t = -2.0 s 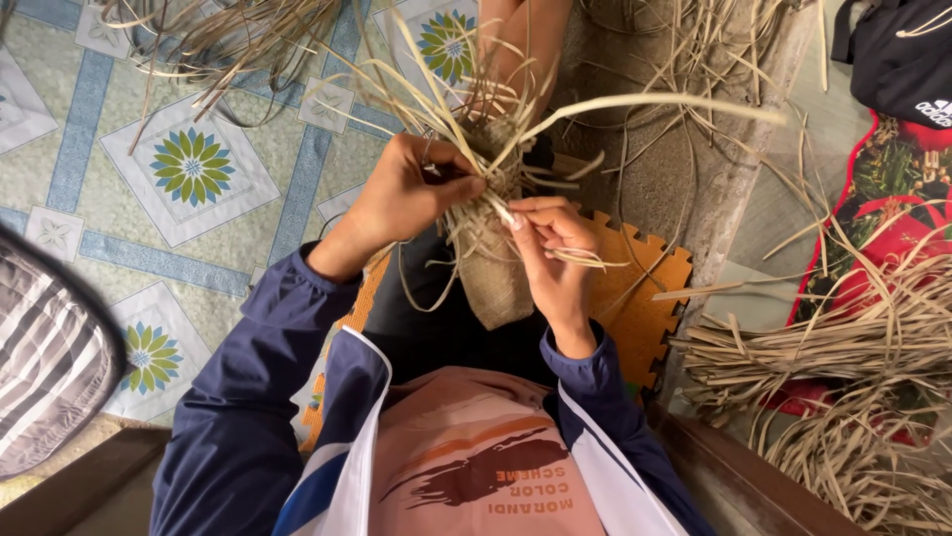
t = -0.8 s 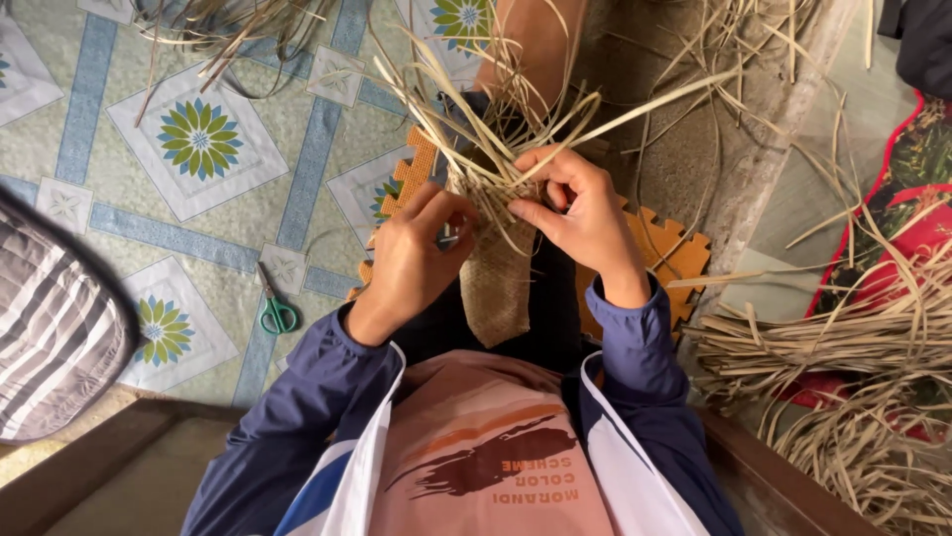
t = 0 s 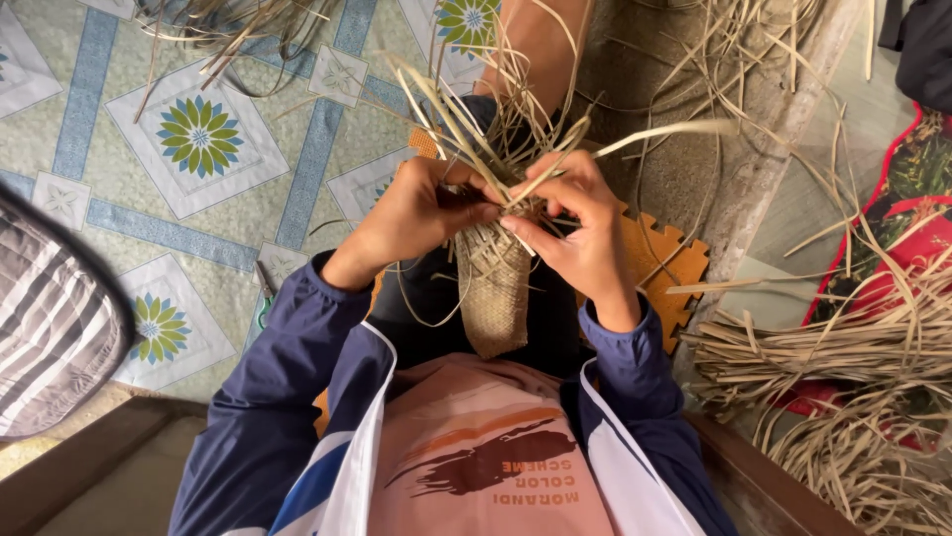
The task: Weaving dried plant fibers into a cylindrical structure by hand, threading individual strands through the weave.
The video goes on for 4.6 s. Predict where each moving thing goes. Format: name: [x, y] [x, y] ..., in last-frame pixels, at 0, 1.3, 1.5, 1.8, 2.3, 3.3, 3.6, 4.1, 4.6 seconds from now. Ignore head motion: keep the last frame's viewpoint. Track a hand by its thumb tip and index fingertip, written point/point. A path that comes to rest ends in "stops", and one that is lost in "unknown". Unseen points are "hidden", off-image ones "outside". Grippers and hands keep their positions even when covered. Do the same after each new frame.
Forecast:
woven straw cylinder with loose strands: [494, 271] [487, 286] [488, 289] [488, 290] [487, 292] [488, 287] stops
left hand: [496, 213]/[495, 200] [492, 222]/[510, 212] [489, 233]/[507, 229] [493, 229]/[501, 218] [490, 189]/[470, 175] [504, 217]/[484, 192] [503, 210]/[479, 160] [477, 195]/[454, 195] [508, 234]/[503, 229]
right hand: [506, 216]/[512, 197] [520, 213]/[519, 208] [515, 218]/[516, 218] [512, 228]/[515, 230] [506, 248]/[521, 238] [511, 246]/[524, 226] [506, 243]/[518, 222] [523, 234]/[528, 228] [515, 238]/[532, 219]

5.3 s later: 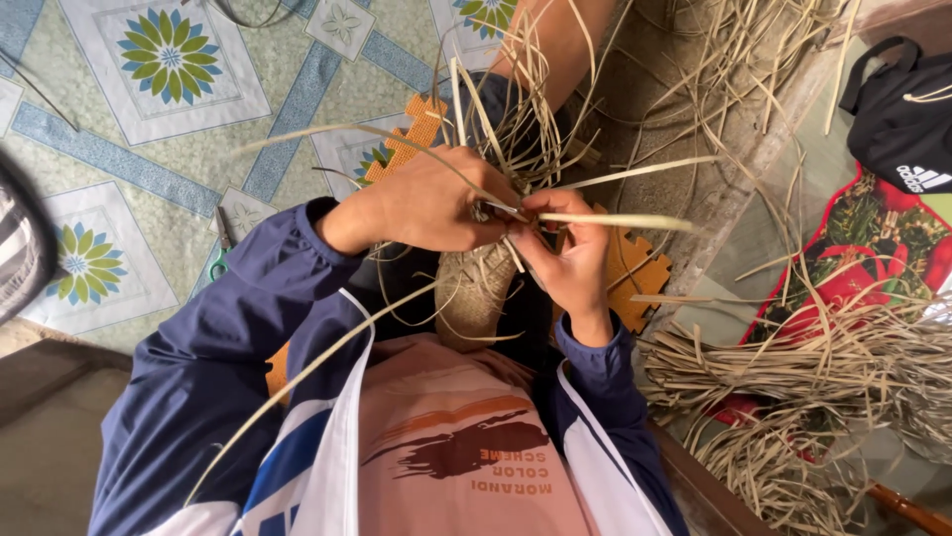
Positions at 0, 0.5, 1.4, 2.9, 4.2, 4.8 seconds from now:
woven straw cylinder with loose strands: [478, 274] [482, 271] [515, 243] [533, 194] [535, 195] [513, 152]
left hand: [508, 225]/[507, 224] [506, 224]/[507, 213] [519, 188]/[532, 175] [543, 137]/[540, 134] [547, 158]/[556, 132] [483, 86]/[473, 104]
right hand: [505, 225]/[521, 206] [520, 213]/[529, 187] [549, 184]/[567, 154] [558, 154]/[574, 127] [596, 145]/[615, 126] [465, 206]/[472, 166]

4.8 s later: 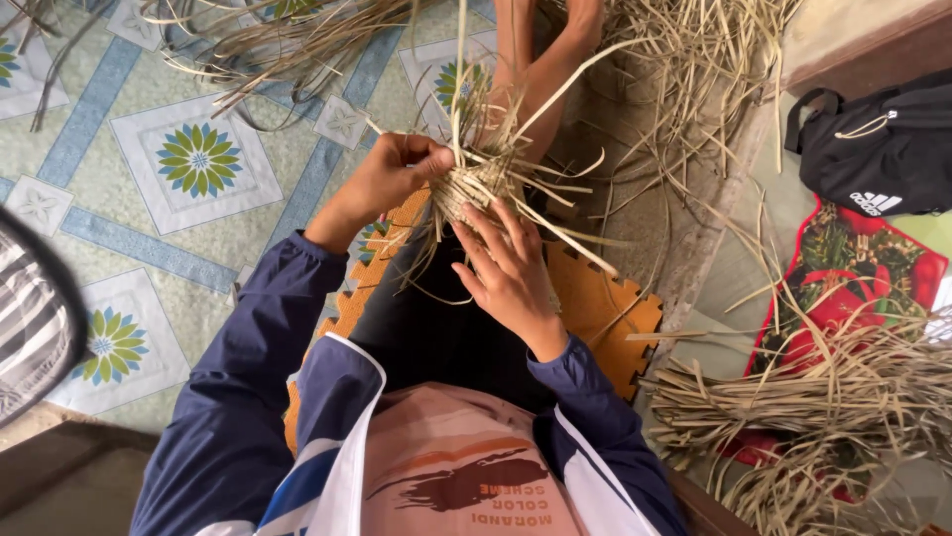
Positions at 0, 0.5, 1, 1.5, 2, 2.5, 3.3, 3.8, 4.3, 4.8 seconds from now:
woven straw cylinder with loose strands: [485, 208] [498, 228] [506, 231] [506, 243] [508, 238] [512, 236] [507, 257] [507, 259] [496, 272] [492, 278]
thin pink-handled weaving tool: hidden hidden hidden hidden [396, 182] [367, 248] [406, 272] [397, 263] [413, 241] hidden
left hand: [454, 159]/[448, 174] [475, 200]/[479, 186] [489, 216]/[500, 201] [507, 215]/[514, 211] [503, 213]/[497, 220] [497, 230]/[458, 198] [501, 225]/[520, 225] [499, 220]/[511, 225] [510, 224]/[514, 223] [507, 230]/[512, 226]
right hand: [449, 258]/[451, 222] [509, 248]/[505, 231] [525, 225]/[523, 212] [519, 222]/[515, 200] [532, 196]/[520, 194] [532, 203]/[528, 199] [541, 211]/[551, 195] [537, 215]/[546, 201] [539, 217]/[554, 205] [536, 218]/[554, 209]

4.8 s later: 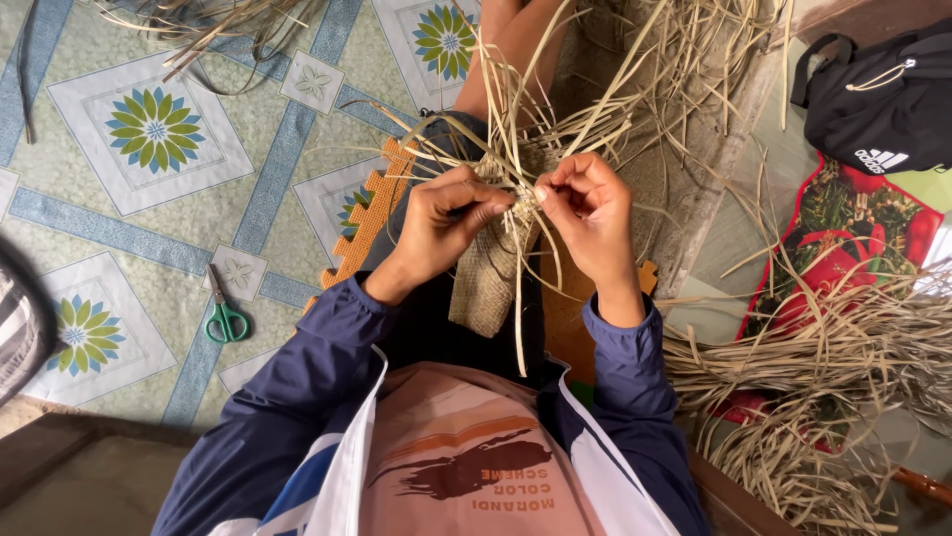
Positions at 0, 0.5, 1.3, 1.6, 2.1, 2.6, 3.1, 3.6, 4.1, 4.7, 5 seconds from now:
woven straw cylinder with loose strands: [489, 256] [489, 263] [483, 294] [488, 302] [488, 298] [486, 302] [483, 301] [485, 302] [484, 305] [485, 315] [481, 320]
thin pink-handled weaving tool: hidden hidden [413, 230] [420, 243] [418, 246] [420, 256] [421, 238] [417, 234] [417, 254] [416, 277] hidden
left hand: [504, 204]/[510, 200] [504, 201]/[510, 199] [519, 235]/[518, 223] [521, 247]/[527, 238] [526, 241]/[531, 234] [521, 235]/[517, 231] [514, 231]/[514, 228] [511, 233]/[509, 229] [521, 254]/[509, 245] [511, 260]/[503, 252] [515, 265]/[504, 263]
right hand: [535, 189]/[555, 179] [531, 193]/[544, 187] [525, 179]/[519, 170] [598, 128]/[589, 102] [574, 191]/[571, 188] [556, 221]/[556, 222] [547, 226]/[545, 228] [542, 231]/[541, 233] [523, 239]/[522, 240] [520, 242]/[517, 223] [535, 259]/[529, 242]

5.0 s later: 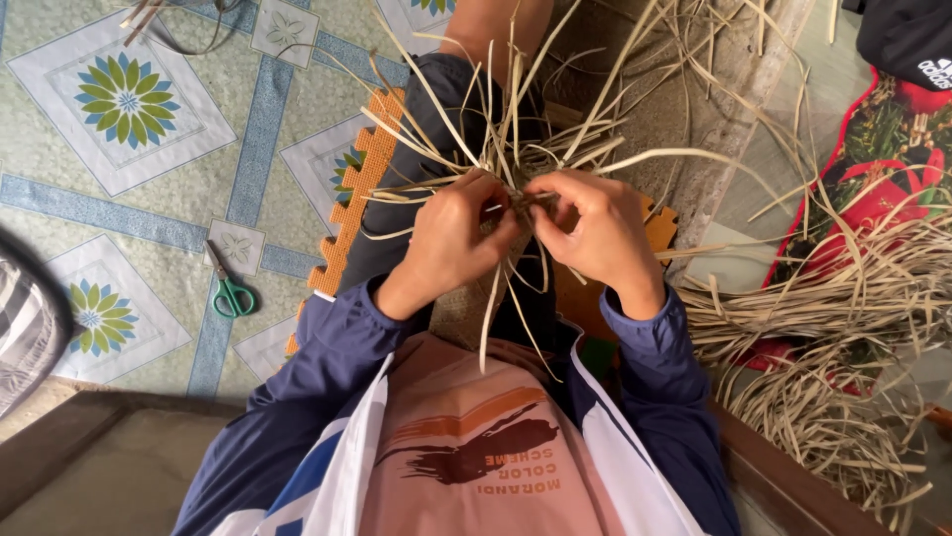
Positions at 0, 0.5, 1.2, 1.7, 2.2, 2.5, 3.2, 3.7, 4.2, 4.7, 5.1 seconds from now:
woven straw cylinder with loose strands: [479, 280] [492, 266] [485, 260] [484, 257] [484, 260] [486, 260] [484, 260] [480, 261] [478, 263] [479, 256] [477, 228]
thin pink-handled weaving tool: hidden hidden hidden hidden hidden hidden [383, 254] [371, 240] [369, 239] [390, 237] hidden
left hand: [515, 218]/[502, 214] [488, 238]/[484, 233] [429, 247]/[421, 243] [393, 247]/[388, 246] [386, 241]/[379, 243] [412, 261]/[407, 261] [484, 205]/[475, 208] [479, 201]/[486, 204] [478, 201]/[483, 204] [483, 202]/[494, 201] [484, 228]/[489, 229]
right hand: [536, 210]/[528, 191] [530, 170]/[531, 157] [523, 203]/[525, 176] [524, 203]/[528, 181] [527, 202]/[527, 188] [526, 192]/[532, 179] [515, 193]/[518, 181] [512, 195]/[523, 177] [512, 194]/[523, 175] [520, 195]/[538, 172] [520, 214]/[541, 205]

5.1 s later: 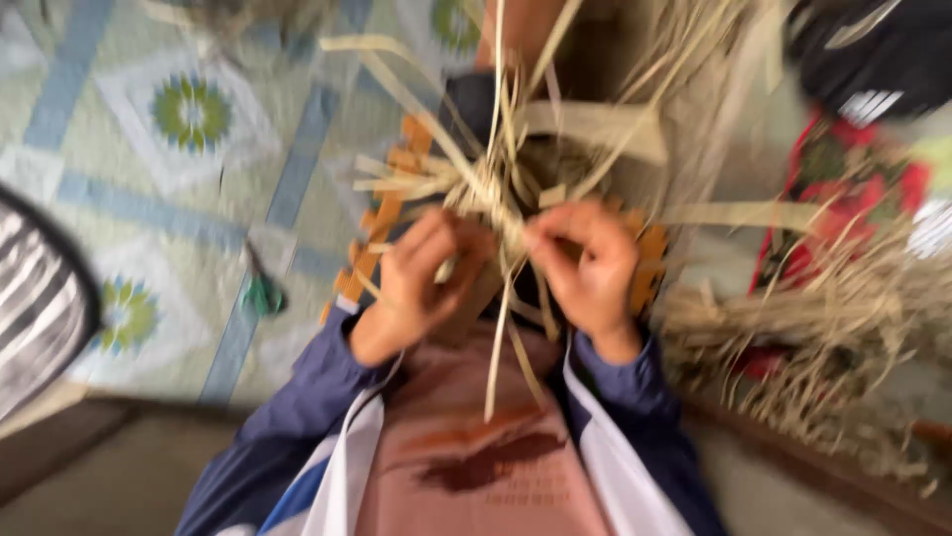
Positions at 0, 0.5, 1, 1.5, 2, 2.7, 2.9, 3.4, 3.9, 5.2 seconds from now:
woven straw cylinder with loose strands: [483, 246] [489, 271] [448, 269] [439, 270] [442, 272] stops
left hand: [490, 244]/[495, 244] [488, 264]/[494, 260] [495, 266]/[497, 262] [490, 277]/[499, 266] [512, 284]/[505, 275] [484, 258]/[489, 251] [476, 259]/[485, 254] [470, 256]/[485, 258] [465, 261]/[484, 261] [456, 271]/[425, 232]
right hand: [522, 236]/[541, 228] [526, 261]/[526, 254] [559, 315]/[557, 266] [545, 288]/[544, 271] [525, 292]/[525, 284] [528, 284]/[533, 284] [526, 277]/[533, 279] [525, 282]/[530, 284] [521, 284]/[526, 284] [509, 278]/[514, 272]

